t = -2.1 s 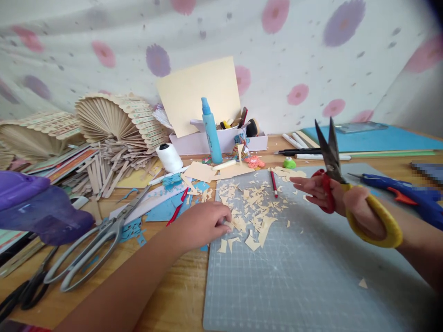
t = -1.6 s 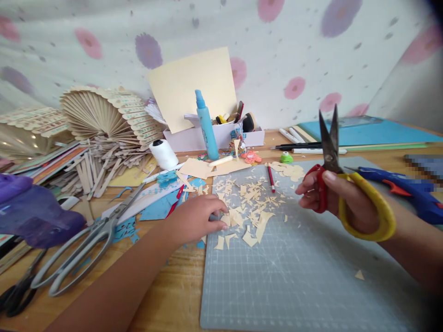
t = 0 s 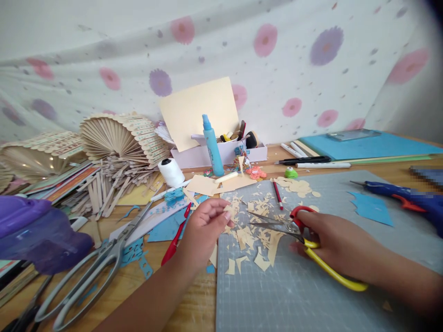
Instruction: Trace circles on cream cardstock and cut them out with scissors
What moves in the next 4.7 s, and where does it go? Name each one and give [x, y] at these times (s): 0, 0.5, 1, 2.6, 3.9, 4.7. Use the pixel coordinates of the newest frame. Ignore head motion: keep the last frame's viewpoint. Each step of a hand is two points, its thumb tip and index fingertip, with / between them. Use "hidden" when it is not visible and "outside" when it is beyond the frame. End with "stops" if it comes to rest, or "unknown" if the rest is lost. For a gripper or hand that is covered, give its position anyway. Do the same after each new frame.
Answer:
scissors with yellow and red handles: [304, 240] [302, 248] [301, 249] hidden [309, 253] [307, 252]
small rounded cream cardstock piece: [230, 212] [250, 225] [244, 234] [249, 234] [248, 245] [246, 245]
left hand: [230, 212]/[226, 206] [245, 223]/[240, 229] [249, 239]/[247, 234] [253, 236]/[240, 242] [250, 251]/[236, 251] [249, 248]/[235, 246]
right hand: [291, 241]/[301, 237] [287, 260]/[295, 248] [290, 264]/[295, 254] unknown

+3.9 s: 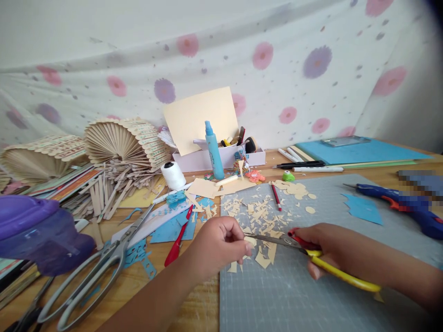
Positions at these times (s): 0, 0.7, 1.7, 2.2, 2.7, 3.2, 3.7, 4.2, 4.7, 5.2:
scissors with yellow and red handles: [306, 250] [304, 250] [305, 243] [302, 246] [301, 246] [298, 247] [299, 246] [306, 239] [301, 244] [299, 252]
small rounded cream cardstock piece: [250, 242] [247, 242] [241, 226] [242, 220] [243, 220] [250, 230] [249, 230] [244, 224] [240, 217] [244, 225]
left hand: [252, 248]/[239, 247] [250, 245]/[237, 243] [245, 229]/[233, 230] [246, 221]/[237, 220] [249, 220]/[239, 223] [256, 228]/[249, 234] [254, 229]/[246, 235] [246, 224]/[236, 225] [242, 216]/[233, 218] [247, 226]/[235, 226]
right hand: [312, 263]/[311, 267] [308, 268]/[304, 263] [300, 254]/[297, 243] [296, 260]/[298, 251] [297, 256]/[303, 254] [294, 262]/[290, 257] [294, 259]/[297, 257] [303, 255]/[297, 246] [295, 259]/[295, 251] [297, 266]/[295, 272]

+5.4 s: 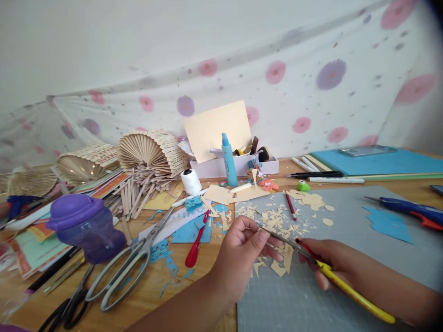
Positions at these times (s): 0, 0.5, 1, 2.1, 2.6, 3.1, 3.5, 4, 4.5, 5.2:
scissors with yellow and red handles: [315, 262] [315, 260] [319, 258] [321, 261] [319, 264] [314, 261] [366, 199] [364, 186] [345, 205] [327, 225]
small rounded cream cardstock piece: [264, 231] [264, 231] [258, 228] [259, 232] [259, 234] [255, 233] [277, 212] hidden hidden hidden
left hand: [268, 230]/[258, 235] [269, 230]/[257, 239] [261, 227]/[253, 231] [262, 229]/[252, 235] [263, 234]/[256, 235] [262, 234]/[251, 235] [282, 215]/[276, 221] [307, 193]/[301, 191] [271, 222]/[269, 218] [256, 234]/[254, 236]
right hand: [310, 274]/[307, 276] [307, 273]/[315, 279] [322, 276]/[316, 275] [316, 277]/[313, 275] [324, 284]/[315, 281] [315, 273]/[319, 282] [349, 204]/[351, 212] [345, 191]/[355, 199] [332, 207]/[348, 211] [318, 229]/[333, 228]

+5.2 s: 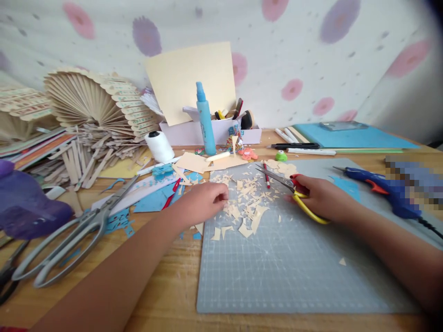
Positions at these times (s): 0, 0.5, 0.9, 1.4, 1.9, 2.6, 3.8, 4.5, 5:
left hand: [226, 203]/[224, 205] [229, 197]/[230, 188] [245, 239]/[248, 223] [244, 239]/[246, 233] [236, 218]/[238, 226] [205, 210]/[203, 204] [201, 219]/[202, 211] [193, 224]/[194, 228] [197, 237]/[204, 227]

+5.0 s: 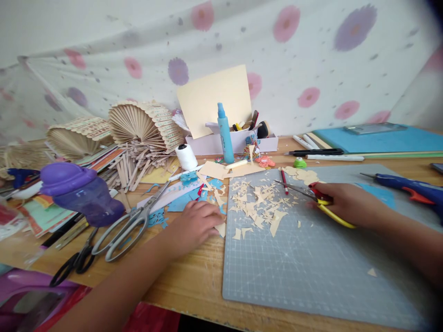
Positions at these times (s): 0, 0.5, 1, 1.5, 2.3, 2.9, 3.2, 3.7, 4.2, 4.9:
scissors with yellow and red handles: [318, 200] [315, 207] [310, 211] [311, 217] [308, 213] [312, 218] [311, 221] [317, 212] [310, 216] [303, 221]
angular cream cardstock piece: [221, 229] [232, 209] [265, 177] [266, 187] [260, 186] [264, 194] [266, 196] [261, 192] [253, 189] [251, 191]
left hand: [221, 234]/[226, 226] [225, 201]/[224, 205] [272, 185]/[265, 182] [270, 193]/[270, 194] [262, 193]/[260, 200] [264, 198]/[260, 204] [267, 200]/[263, 204] [264, 197]/[256, 206] [261, 190]/[255, 193] [259, 190]/[254, 198]
right hand: [308, 201]/[315, 201] [304, 207]/[315, 207] [302, 219]/[308, 217] [301, 227]/[317, 229] [301, 227]/[313, 232] [304, 230]/[305, 235] [304, 231]/[305, 235] [301, 218]/[312, 230] unknown

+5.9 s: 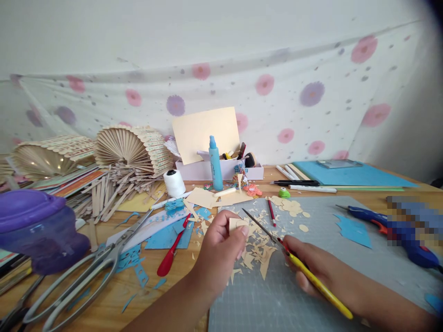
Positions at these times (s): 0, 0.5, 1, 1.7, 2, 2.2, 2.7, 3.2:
scissors with yellow and red handles: [290, 255] [292, 262] [291, 265] [292, 254] [293, 257] [291, 264] [292, 261] [291, 259]
angular cream cardstock piece: [237, 225] [238, 225] [239, 227] [236, 223] [236, 220] [236, 216] [238, 215] [244, 221]
left hand: [245, 227]/[238, 231] [245, 225]/[239, 230] [247, 228]/[239, 232] [244, 224]/[238, 232] [246, 223]/[238, 221] [246, 221]/[241, 219] [246, 221]/[247, 226] [251, 225]/[252, 236]
right hand: [292, 276]/[287, 268] [294, 289]/[282, 275] [290, 292]/[283, 276] [282, 267]/[287, 268] [289, 277]/[285, 271] [282, 277]/[280, 263] [281, 271]/[288, 269] [287, 278]/[286, 271]

